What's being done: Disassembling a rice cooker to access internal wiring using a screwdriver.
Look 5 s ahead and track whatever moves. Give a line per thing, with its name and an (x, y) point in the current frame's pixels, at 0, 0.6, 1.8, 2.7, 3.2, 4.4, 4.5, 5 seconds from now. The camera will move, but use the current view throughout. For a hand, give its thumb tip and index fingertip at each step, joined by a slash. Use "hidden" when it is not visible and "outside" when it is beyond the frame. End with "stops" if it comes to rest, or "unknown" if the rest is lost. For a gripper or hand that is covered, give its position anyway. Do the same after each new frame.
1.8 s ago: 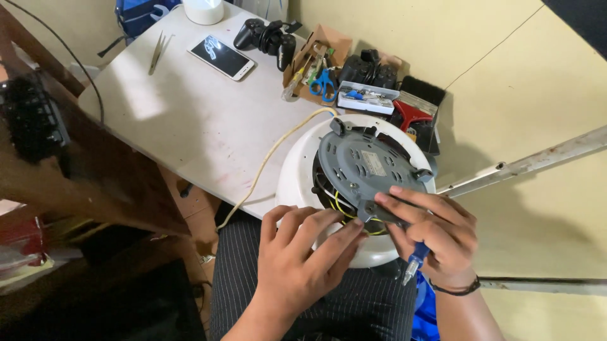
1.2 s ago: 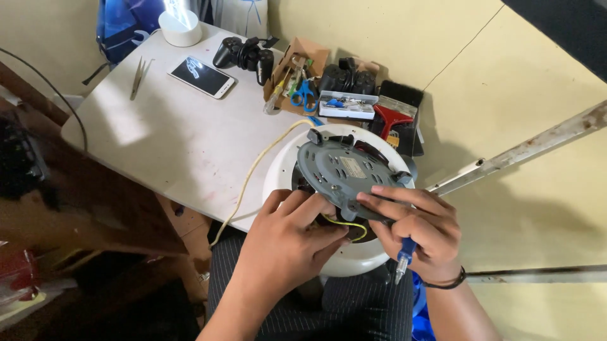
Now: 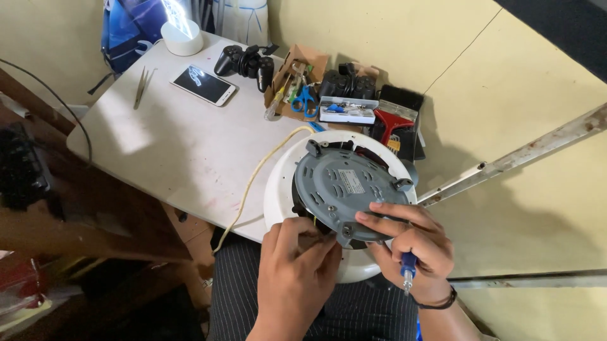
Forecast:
gray round rice cooker base plate: (351, 190) (345, 194) (334, 197) (343, 194) (343, 192) (346, 189) stops
blue-handled screwdriver: (408, 268) (381, 273) (402, 255) (437, 220) (436, 221) (334, 215) stops
left hand: (336, 238)/(335, 234) (316, 253)/(306, 236) (315, 254)/(304, 236) (316, 249)/(308, 227) (312, 249)/(310, 229) (316, 245)/(308, 238) stops
right hand: (360, 233)/(397, 256) (334, 262)/(376, 265) (366, 227)/(388, 249) (405, 206)/(430, 232) (405, 199)/(425, 232) (327, 210)/(326, 213) stops

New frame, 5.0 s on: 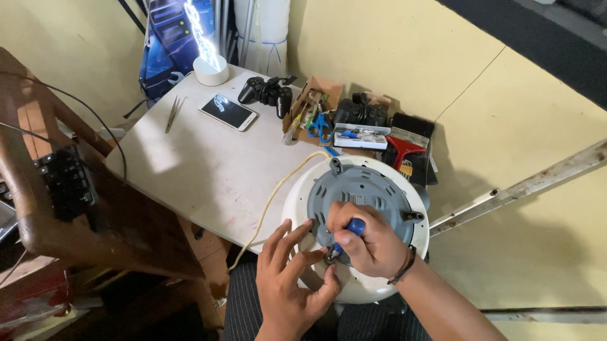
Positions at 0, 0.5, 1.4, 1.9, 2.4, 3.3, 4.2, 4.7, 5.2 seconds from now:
blue-handled screwdriver: (347, 237) (345, 236) (333, 245) (340, 244) (340, 243) (341, 243) (342, 239) (336, 243) (341, 242)
right hand: (340, 232)/(339, 235) (341, 234)/(336, 235) (346, 239)/(321, 233) (331, 255)/(327, 224) (325, 265)/(336, 230) (338, 262)/(354, 225) (348, 243)/(344, 223) (350, 244)/(330, 225) (352, 245)/(349, 228)

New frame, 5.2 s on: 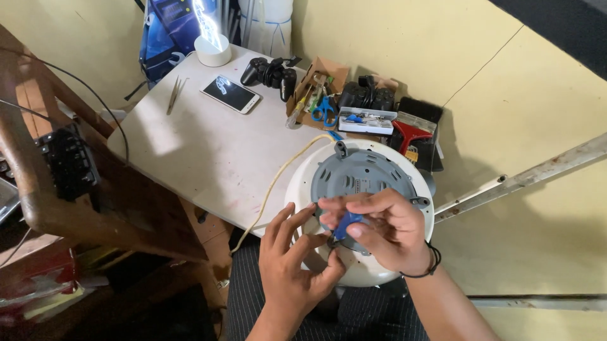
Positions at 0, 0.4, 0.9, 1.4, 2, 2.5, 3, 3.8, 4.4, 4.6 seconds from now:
blue-handled screwdriver: (344, 225) (343, 227) (344, 223) (340, 229) (344, 227) (342, 221) hidden hidden hidden (359, 230)
right hand: (355, 229)/(352, 211) (329, 245)/(342, 209) (341, 228)/(341, 206) (343, 233)/(332, 217) (343, 237)/(350, 216) (328, 242)/(316, 235) (329, 236)/(369, 226) (348, 227)/(350, 238) (344, 237)/(360, 227) (378, 229)/(373, 219)

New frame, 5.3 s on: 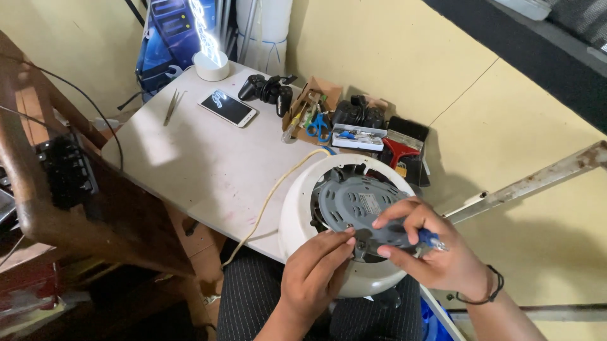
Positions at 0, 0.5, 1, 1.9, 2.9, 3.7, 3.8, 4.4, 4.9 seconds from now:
gray round rice cooker base plate: (368, 210) (376, 210) (375, 212) (382, 189) (376, 193) stops
blue-handled screwdriver: (430, 240) (444, 247) (431, 269) (410, 251) (426, 251) (432, 259) (432, 259) (436, 259) (439, 259)
left hand: (349, 257)/(352, 242) (358, 261)/(361, 253) (349, 260)/(356, 250) (361, 212)/(366, 208) (359, 214)/(363, 209) (360, 215)/(366, 210) stops
right hand: (385, 249)/(413, 241) (400, 242)/(422, 247) (423, 278)/(438, 258) (407, 257)/(409, 237) (378, 224)/(417, 236) (384, 224)/(422, 240) stops

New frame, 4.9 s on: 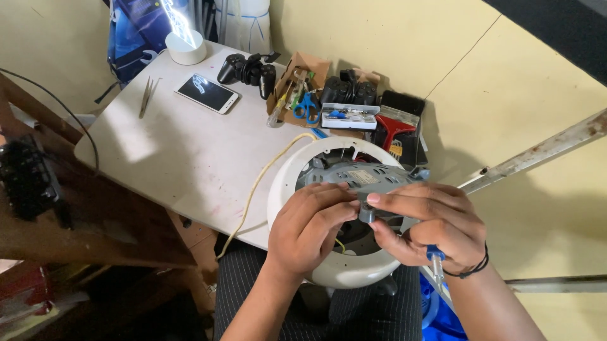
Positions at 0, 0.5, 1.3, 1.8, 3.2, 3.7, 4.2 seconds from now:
gray round rice cooker base plate: (366, 187) (367, 186) (367, 188) (364, 191) (359, 195) (360, 197) (358, 202)
blue-handled screwdriver: (435, 258) (436, 258) (437, 260) (441, 265) (382, 261) (370, 247) (402, 213)
left hand: (347, 213)/(354, 207) (349, 213)/(354, 206) (357, 205)/(365, 204) (356, 229)/(359, 210) (347, 256)/(350, 247) (345, 262)/(352, 248) (345, 257)/(346, 239)
right hand: (374, 222)/(418, 239) (374, 223)/(419, 238) (372, 221)/(413, 244) (373, 235)/(423, 245) (357, 261)/(383, 256) (370, 267)/(375, 252) (401, 225)/(383, 212)

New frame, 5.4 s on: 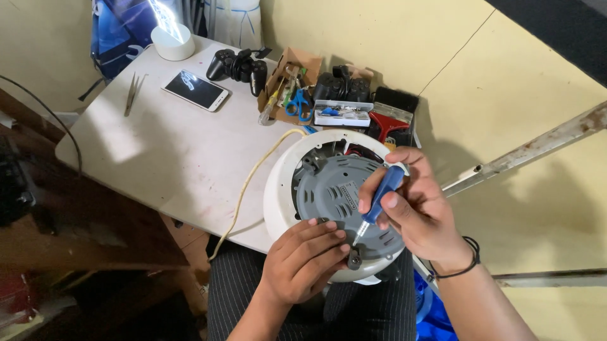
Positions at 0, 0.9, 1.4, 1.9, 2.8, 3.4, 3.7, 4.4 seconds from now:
gray round rice cooker base plate: (351, 206) (353, 199) (350, 196) (356, 192) stops
blue-handled screwdriver: (380, 199) (380, 231) (361, 184) (371, 150) (377, 158) (379, 158) (376, 159) (374, 158)
left hand: (347, 260)/(347, 247) (347, 258)/(348, 240) (355, 236)/(356, 212) (349, 219)/(357, 195) (354, 222)/(358, 202) stops
right hand: (388, 195)/(385, 163) (374, 246)/(389, 209) (369, 171)/(337, 133) (370, 144)/(360, 94) (371, 143)/(380, 118) (379, 158)/(395, 117) (371, 172)/(389, 118) (372, 149)/(364, 103)

